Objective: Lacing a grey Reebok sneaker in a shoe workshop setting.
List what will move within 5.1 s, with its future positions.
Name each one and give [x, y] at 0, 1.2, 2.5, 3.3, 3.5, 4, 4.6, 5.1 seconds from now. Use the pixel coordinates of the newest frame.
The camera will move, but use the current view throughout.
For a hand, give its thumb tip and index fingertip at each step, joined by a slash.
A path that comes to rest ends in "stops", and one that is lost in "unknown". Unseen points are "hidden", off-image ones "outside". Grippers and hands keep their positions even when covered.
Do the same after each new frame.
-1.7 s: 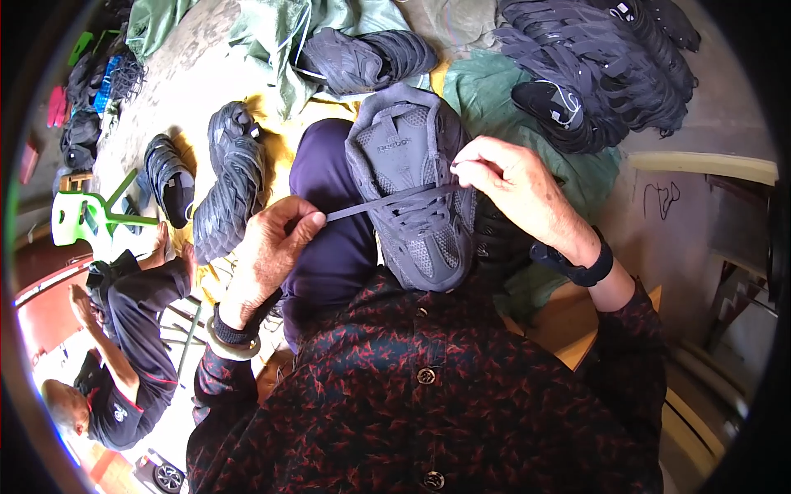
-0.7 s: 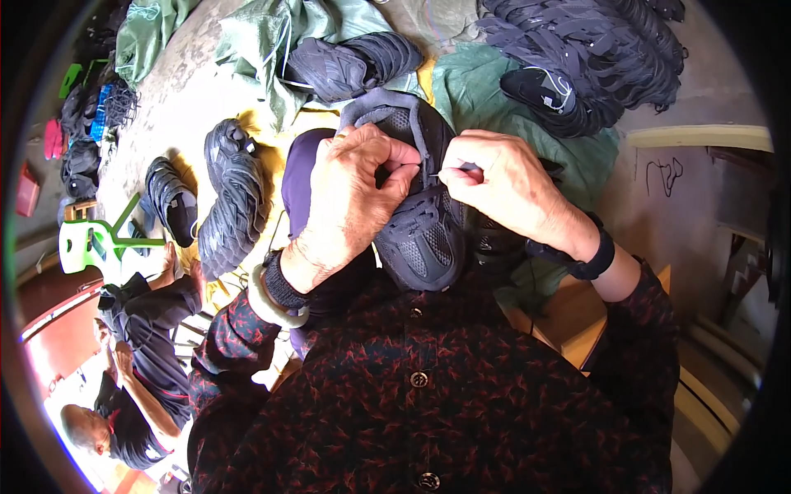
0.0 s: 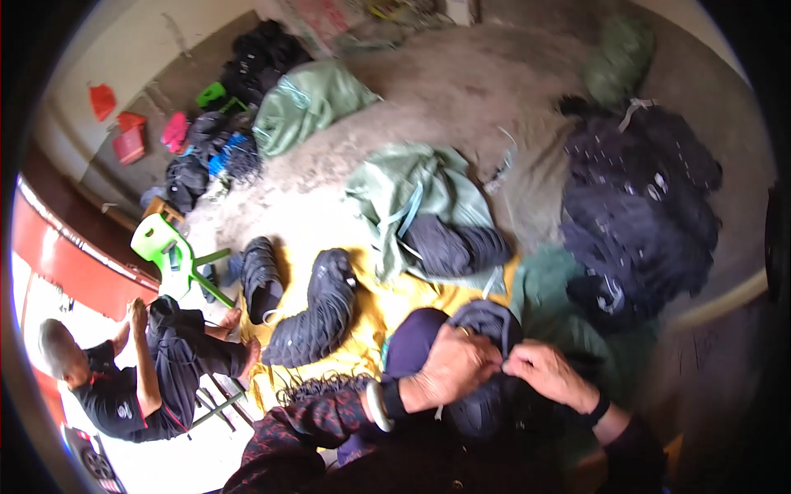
grey flat shoelace: [501, 368] [446, 370] [483, 373] [490, 374] stops
left hand: [491, 369]/[493, 363] [375, 318]/[381, 307] [456, 357]/[455, 351] [476, 364]/[472, 352] stops
right hand: [508, 366]/[515, 367] [510, 365]/[514, 368] [508, 364]/[511, 364] [507, 356]/[509, 355] [506, 358]/[506, 355] [510, 360]/[510, 357] [509, 359]/[510, 357] [504, 361]/[503, 351]

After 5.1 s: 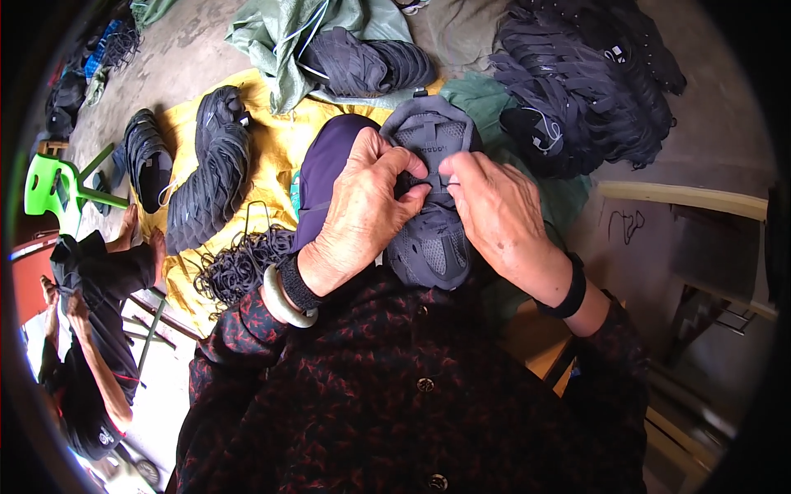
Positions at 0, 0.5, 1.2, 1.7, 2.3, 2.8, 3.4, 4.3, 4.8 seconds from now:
grey flat shoelace: [439, 198] [426, 201] [363, 186] [398, 194] [434, 194] [422, 197] [404, 196] [424, 192] [426, 193]
left hand: [417, 196]/[416, 173] [394, 182]/[395, 173] [144, 213]/[142, 215] [328, 175]/[325, 160] [398, 184]/[381, 183] [382, 195]/[373, 199] [306, 187]/[295, 196] [383, 197]/[385, 169] [391, 196]/[404, 180]
right hand: [458, 186]/[458, 172] [452, 178]/[452, 163] [461, 172]/[462, 174] [462, 210]/[468, 203] [473, 182]/[470, 168] [459, 183]/[463, 180] [446, 203]/[453, 188] [476, 175]/[483, 173] [472, 191]/[486, 188]

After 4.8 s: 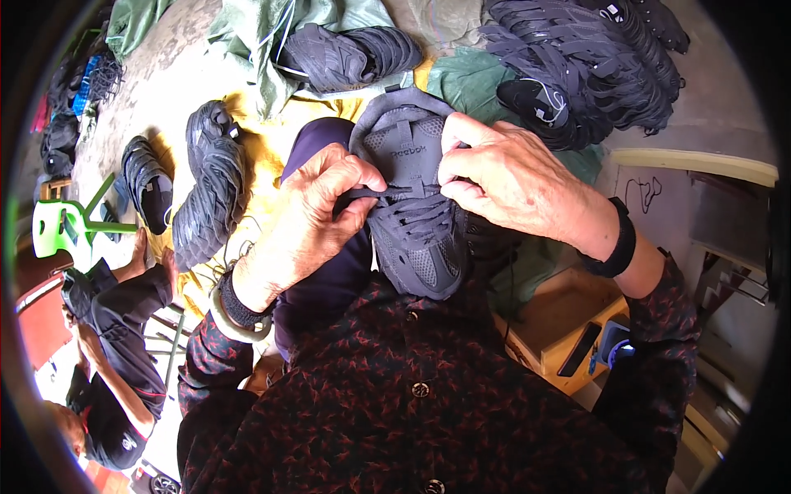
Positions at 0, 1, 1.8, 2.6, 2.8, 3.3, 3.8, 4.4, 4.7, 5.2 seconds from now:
grey Reebok sneaker: [412, 194] [413, 194] [411, 194] [404, 217] [409, 207] [409, 207] [409, 207] [409, 202] stops
grey flat shoelace: [403, 196] [407, 201] [383, 202] [346, 223] [330, 247] [360, 224] [369, 209] [392, 205] stops
left hand: [367, 204]/[375, 186] [369, 198]/[367, 198] [318, 195]/[323, 187] [298, 246]/[291, 252] [298, 278]/[292, 272] [287, 270]/[274, 267] [258, 281]/[256, 275] [366, 213]/[370, 207] [369, 218]/[368, 211] [378, 215]/[375, 210]
right hand: [454, 188]/[471, 183] [468, 184]/[467, 168] [446, 187]/[451, 180] [351, 174]/[349, 170] [313, 220]/[285, 207] [427, 161]/[430, 161] [462, 174]/[467, 170] [420, 201]/[422, 192] [417, 205]/[418, 197] [416, 199]/[419, 197]

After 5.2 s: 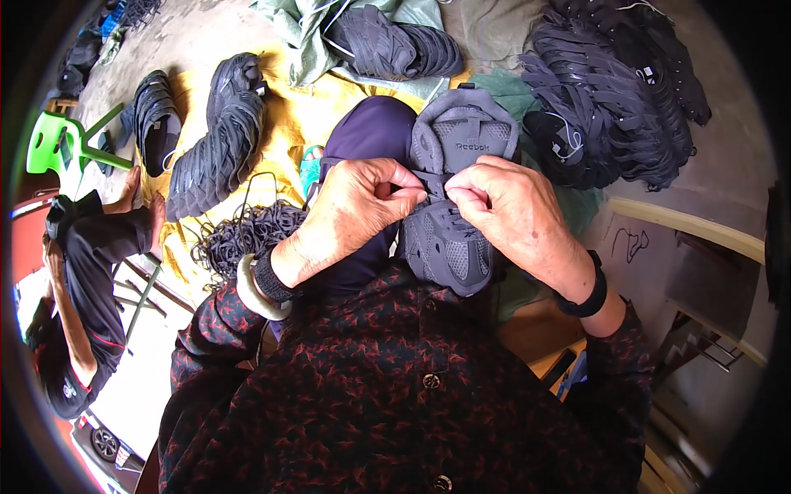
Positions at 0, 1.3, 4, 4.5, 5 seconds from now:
grey Reebok sneaker: [455, 191] [455, 190] [618, 298] [585, 274] [551, 238]
grey flat shoelace: [436, 195] [443, 199] [665, 123] [335, 156] [419, 190]
left hand: [418, 201]/[414, 196] [417, 192]/[410, 182] [736, 227]/[682, 235] unknown
right hand: [463, 193]/[465, 192] [478, 189]/[483, 179] unknown

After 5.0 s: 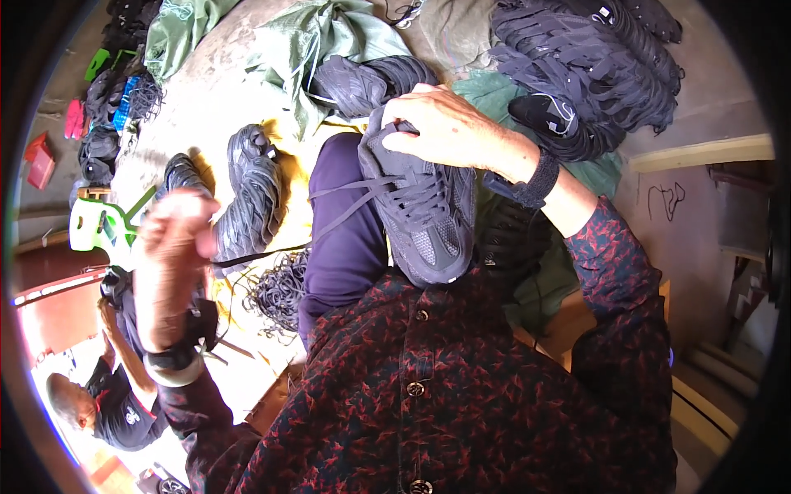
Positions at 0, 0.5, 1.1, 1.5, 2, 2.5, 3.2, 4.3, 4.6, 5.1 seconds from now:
grey flat shoelace: [365, 198] [394, 180] [401, 183] [415, 197] [414, 201] [415, 200] [417, 196] [425, 186] [424, 186] [427, 177]
left hand: [195, 203]/[207, 201] [372, 171]/[376, 170] [378, 179]/[379, 172] [397, 190]/[391, 181] [390, 196]/[390, 191] [395, 193]/[393, 191] [397, 187]/[391, 187] [397, 189]/[391, 186] [396, 189]/[390, 187] [385, 195]/[380, 190]
right hand: [389, 138]/[398, 126] [391, 138]/[394, 131] [392, 140]/[394, 129] [392, 140]/[395, 130] [402, 144]/[397, 134] [399, 141]/[394, 134] [423, 149]/[419, 133] [518, 129]/[495, 127] [485, 135]/[458, 128] [467, 159]/[465, 153]

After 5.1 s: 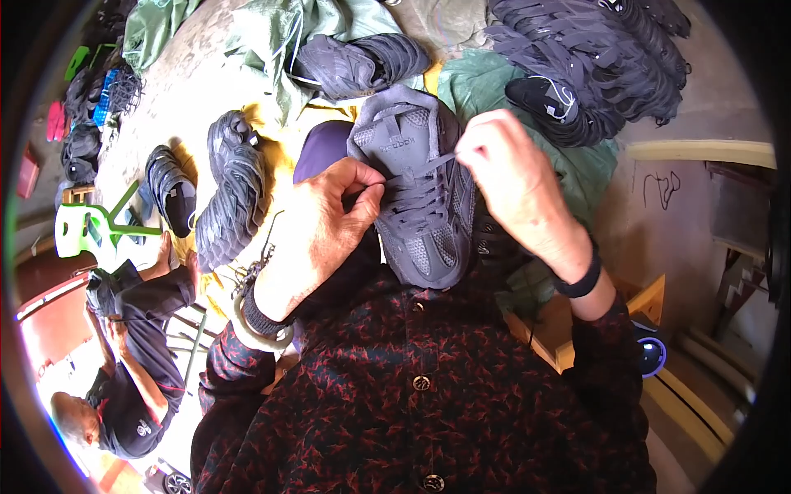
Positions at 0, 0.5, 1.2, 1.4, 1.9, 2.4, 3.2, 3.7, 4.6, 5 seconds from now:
grey flat shoelace: [423, 175] [437, 167] [435, 171] [433, 173] [434, 178] [434, 181] [441, 171] [436, 176] [423, 178] [380, 158]
left hand: [376, 194]/[371, 189] [356, 206]/[357, 190] [339, 188]/[339, 187] [337, 192]/[336, 189] [341, 195]/[337, 193] [327, 199]/[327, 195] [397, 170]/[406, 157] [408, 169]/[409, 155] [416, 173]/[415, 158] [218, 169]/[211, 168]
right hand: [468, 156]/[466, 150] [616, 109]/[603, 96] [642, 107]/[641, 105] [641, 107]/[637, 106] [648, 91]/[642, 88] [644, 109]/[643, 102] [505, 128]/[496, 127] [464, 167]/[466, 167] [440, 163]/[458, 166] [447, 160]/[455, 166]

